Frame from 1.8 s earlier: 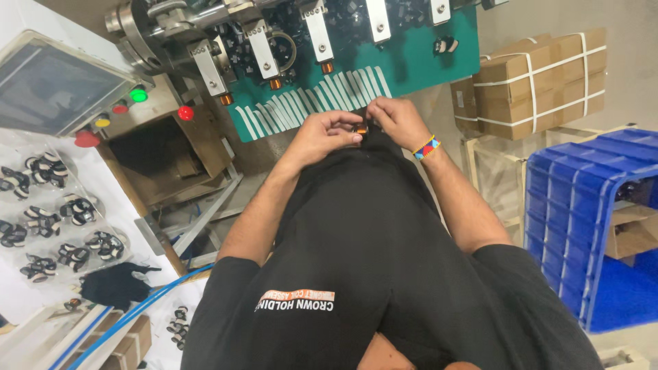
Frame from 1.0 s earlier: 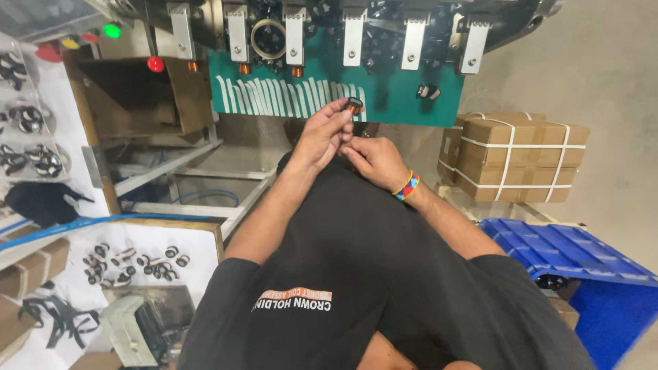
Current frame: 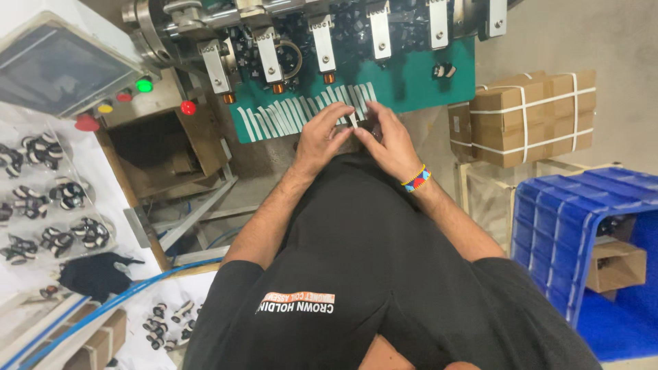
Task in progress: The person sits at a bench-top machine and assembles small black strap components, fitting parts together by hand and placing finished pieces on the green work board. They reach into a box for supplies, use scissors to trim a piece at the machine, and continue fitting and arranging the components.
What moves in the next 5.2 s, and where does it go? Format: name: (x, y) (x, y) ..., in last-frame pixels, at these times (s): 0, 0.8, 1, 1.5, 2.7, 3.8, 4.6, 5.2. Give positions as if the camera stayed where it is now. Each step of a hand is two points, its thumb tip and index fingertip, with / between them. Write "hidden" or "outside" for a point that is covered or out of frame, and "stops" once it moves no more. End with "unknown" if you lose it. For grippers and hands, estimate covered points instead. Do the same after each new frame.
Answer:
copper coil on black bobbin: (355, 117) (360, 116) (377, 113) (384, 117) (413, 82) stops
copper coil on black bobbin: (329, 77) (329, 77) (329, 77) (329, 77) (341, 128) (356, 108) (351, 116) (355, 123)
white tape strip: (354, 120) (360, 117) (383, 112) (387, 117) (414, 82) stops
white tape strip: (371, 94) (371, 94) (371, 94) (371, 94) (371, 94) (371, 94) (357, 132) (351, 124)
left hand: (349, 129)/(348, 107) (354, 121)/(362, 108) (380, 128)/(377, 84) (390, 117)/(373, 100) (338, 137)/(340, 114) (360, 119)/(352, 104) (346, 133)/(344, 104) (346, 127)/(355, 117)
right hand: (361, 132)/(363, 116) (376, 111)/(374, 102) (395, 99)/(388, 89) (403, 121)/(399, 107) (355, 112)/(355, 138) (375, 131)/(370, 131) (351, 121)/(347, 105) (367, 118)/(368, 113)

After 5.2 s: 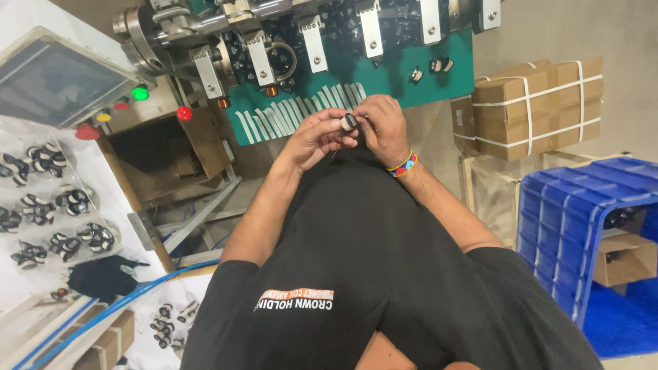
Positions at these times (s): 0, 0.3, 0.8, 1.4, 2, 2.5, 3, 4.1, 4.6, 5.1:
copper coil on black bobbin: (350, 122) (366, 118) (382, 128) (413, 70) stops
copper coil on black bobbin: (271, 91) (271, 91) (271, 91) (271, 91) (300, 134) (353, 129) (355, 100) (326, 110) (353, 115) (375, 104)
white tape strip: (345, 123) (369, 112) (384, 127) (414, 70) stops
white tape strip: (361, 91) (361, 91) (361, 91) (361, 91) (361, 91) (361, 91) (361, 91) (342, 120) (350, 116) (376, 105)
left hand: (341, 126)/(350, 116) (367, 130)/(361, 89) (372, 115)/(364, 117) (262, 88)/(264, 90) (303, 146)/(305, 124) (344, 127)/(347, 112) (353, 113)/(349, 100) (333, 123)/(330, 101) (342, 123)/(350, 109) (376, 118)/(366, 89)
right hand: (361, 117)/(362, 111) (378, 105)/(374, 97) (393, 123)/(391, 112) (336, 115)/(336, 101) (317, 118)/(321, 140) (360, 112)/(360, 119) (369, 135)/(366, 141) (349, 142)/(345, 143) (362, 106)/(362, 101) (385, 101)/(379, 92)

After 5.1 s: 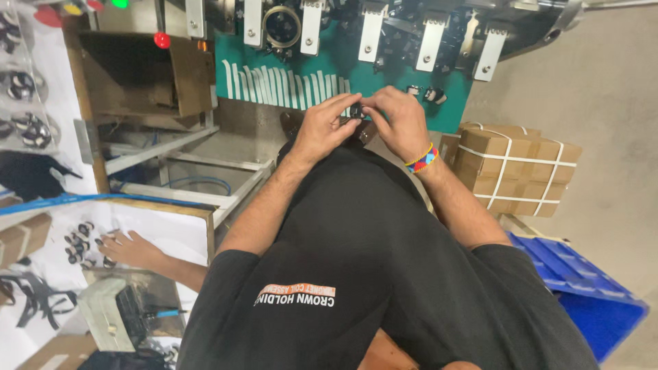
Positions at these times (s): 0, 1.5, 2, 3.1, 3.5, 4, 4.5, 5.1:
copper coil on black bobbin: (357, 110) (417, 83) stops
copper coil on black bobbin: (203, 45) (238, 97) (299, 79) (305, 109) (286, 100) (288, 94) (313, 111) (363, 138)
white tape strip: (359, 111) (417, 82) stops
white tape strip: (347, 86) (347, 86) (347, 86) (348, 98) (295, 124) (297, 109) (320, 110) (365, 139)
left hand: (355, 124)/(355, 92) (237, 106)/(237, 86) (300, 93)/(305, 71) (306, 120)/(303, 100) (291, 115)/(289, 76) (290, 105)/(295, 85) (313, 123)/(322, 85) (361, 133)/(358, 116)
right hand: (367, 112)/(364, 100) (268, 80)/(265, 108) (319, 111)/(310, 128) (345, 79)/(345, 71) (297, 113)/(296, 99) (304, 128)/(304, 126) (334, 104)/(336, 93) (372, 144)/(375, 133)

